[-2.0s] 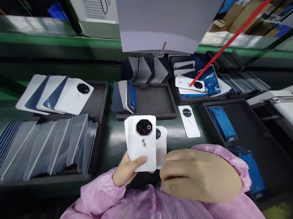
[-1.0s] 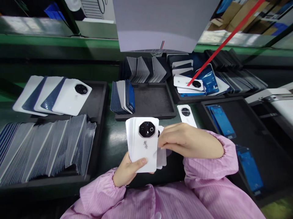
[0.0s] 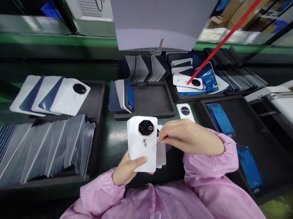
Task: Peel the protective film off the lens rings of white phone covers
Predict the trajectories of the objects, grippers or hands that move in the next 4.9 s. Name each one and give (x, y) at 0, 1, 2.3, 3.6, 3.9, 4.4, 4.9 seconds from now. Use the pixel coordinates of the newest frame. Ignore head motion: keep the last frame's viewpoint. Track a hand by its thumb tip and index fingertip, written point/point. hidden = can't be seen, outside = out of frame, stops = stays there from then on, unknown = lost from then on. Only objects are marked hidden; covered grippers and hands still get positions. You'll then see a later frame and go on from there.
fanned stack of white phone covers: (140, 144) (140, 144) (130, 141) (133, 141) (134, 141) stops
white phone cover: (145, 144) (145, 144) (155, 148) (157, 142) stops
clear lens protective film: (165, 145) (146, 128) (155, 134) hidden hidden hidden hidden
clear lens protective film: hidden hidden hidden (139, 174) (143, 174) (142, 170) (147, 171)
left hand: (147, 158)/(150, 149) (148, 158)/(151, 150) (141, 153)/(143, 143) (144, 154)/(144, 141) (143, 154)/(144, 141) (143, 154)/(144, 138) (145, 157)/(149, 147)
right hand: (163, 138)/(161, 143) (152, 122)/(151, 124) (156, 127)/(154, 120) (146, 173)/(142, 174) (150, 171)/(151, 175) (151, 166)/(148, 171) (157, 168)/(153, 173)

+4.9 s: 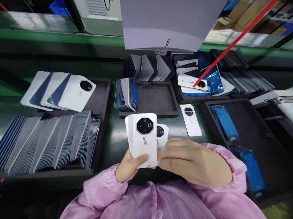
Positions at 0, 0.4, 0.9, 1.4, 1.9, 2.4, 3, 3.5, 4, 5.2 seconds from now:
clear lens protective film: (153, 167) (153, 167) (153, 167) (153, 166) (153, 166) (153, 166) (153, 166) (153, 166) (153, 166) (150, 128)
left hand: (149, 155)/(153, 145) (150, 155)/(153, 146) (150, 156)/(155, 149) (151, 155)/(155, 149) (151, 155)/(155, 150) (150, 157)/(154, 148) (150, 157)/(154, 148) (150, 157)/(154, 147) (150, 156)/(154, 149) (152, 157)/(156, 153)
right hand: (163, 165)/(158, 170) (162, 164)/(159, 169) (160, 162)/(159, 168) (160, 161)/(161, 168) (160, 160)/(161, 167) (159, 160)/(161, 168) (160, 161)/(161, 168) (160, 160)/(161, 168) (160, 159)/(161, 168) (158, 124)/(156, 125)

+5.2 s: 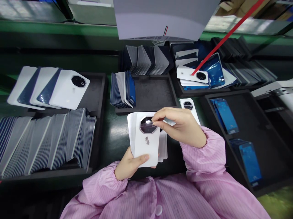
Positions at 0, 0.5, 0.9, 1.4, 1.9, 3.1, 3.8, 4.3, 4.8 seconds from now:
small piece of red tape: hidden hidden hidden hidden hidden hidden hidden outside (162, 91)
clear lens protective film: (148, 125) (151, 167) (150, 168) (150, 169) (150, 170) (148, 125) hidden hidden hidden
left hand: (151, 155)/(155, 150) (151, 156)/(155, 152) (151, 155)/(155, 143) (150, 154)/(155, 145) (149, 154)/(153, 143) (153, 155)/(153, 148) unknown
right hand: (156, 120)/(154, 121) (153, 154)/(156, 163) (168, 186)/(172, 192) (169, 186)/(172, 190) (157, 156)/(158, 162) (150, 122)/(149, 121) unknown

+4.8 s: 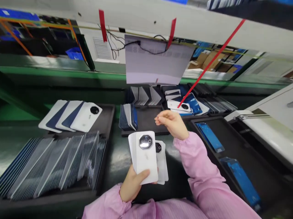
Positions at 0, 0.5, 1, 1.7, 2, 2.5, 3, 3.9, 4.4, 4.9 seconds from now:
fanned stack of white phone covers: (142, 158) (140, 155) (139, 155) (140, 155) (140, 156) (140, 155) (141, 155) (142, 156) (135, 152) (135, 153)
white phone cover: (147, 158) (144, 154) (144, 153) (145, 153) (145, 153) (145, 152) (145, 152) (161, 147) (140, 115) (141, 117)
white phone cover: (182, 136) (182, 136) (182, 136) (182, 136) (182, 136) (182, 136) (182, 136) (182, 136) (182, 136) (176, 128)
white phone cover: hidden hidden hidden hidden hidden hidden hidden (145, 155) (138, 152) (138, 153)
small piece of red tape: (157, 118) (149, 147) (147, 146) (146, 146) (146, 147) (145, 146) (146, 147) (158, 137) hidden hidden
left hand: (150, 168)/(153, 163) (149, 167)/(150, 160) (148, 166)/(150, 159) (149, 167)/(150, 159) (149, 167)/(150, 161) (149, 166)/(150, 159) (149, 168)/(151, 161) (150, 165)/(150, 158) (143, 160)/(135, 147) (143, 161)/(138, 150)
right hand: (159, 117)/(158, 115) (151, 148)/(151, 139) (150, 147)/(147, 147) (151, 146)/(147, 146) (151, 147)/(147, 147) (149, 146)/(148, 140) (148, 145)/(151, 132) (161, 145)/(158, 143) (138, 111)/(139, 110) (171, 127)/(175, 126)

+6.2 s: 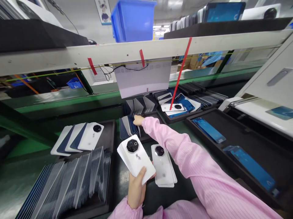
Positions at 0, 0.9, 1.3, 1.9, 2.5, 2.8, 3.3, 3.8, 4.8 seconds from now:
fanned stack of white phone covers: (136, 159) (141, 157) (142, 152) (148, 155) (148, 157) (151, 157) stops
white phone cover: (139, 159) (142, 158) (144, 152) (153, 157) (154, 159) (157, 160) (158, 161) (155, 161) (155, 163)
left hand: (145, 166)/(139, 155) (150, 166)/(145, 154) (151, 160)/(150, 152) (156, 164)/(157, 160) (157, 166)/(158, 162) (158, 167)/(160, 162) (159, 167)/(160, 163) stops
right hand: (130, 121)/(131, 119) (135, 138)/(131, 124) (137, 134)/(134, 126) (152, 139)/(152, 138) (154, 141)/(152, 140) (156, 141)/(156, 141) (157, 141)/(158, 144) (168, 183)/(176, 187) (165, 171)/(171, 180)

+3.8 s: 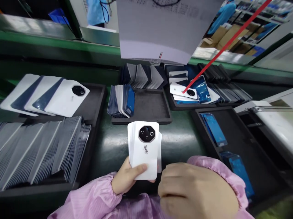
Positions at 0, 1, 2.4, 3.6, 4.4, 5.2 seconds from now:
fanned stack of white phone covers: (142, 150) (141, 150) (143, 152) (116, 138) (139, 148) (139, 149)
white phone cover: (146, 150) (145, 152) (147, 153) (151, 151) (156, 158) (156, 158)
left hand: (148, 165)/(153, 157) (149, 164)/(154, 160) (150, 166)/(155, 162) (128, 148)/(124, 132) (147, 163)/(149, 160) (145, 162)/(150, 154)
right hand: (159, 203)/(169, 208) (160, 187)/(165, 200) (156, 133)/(154, 136) (156, 134)/(156, 132) (149, 131)/(153, 132) (169, 196)/(172, 206)

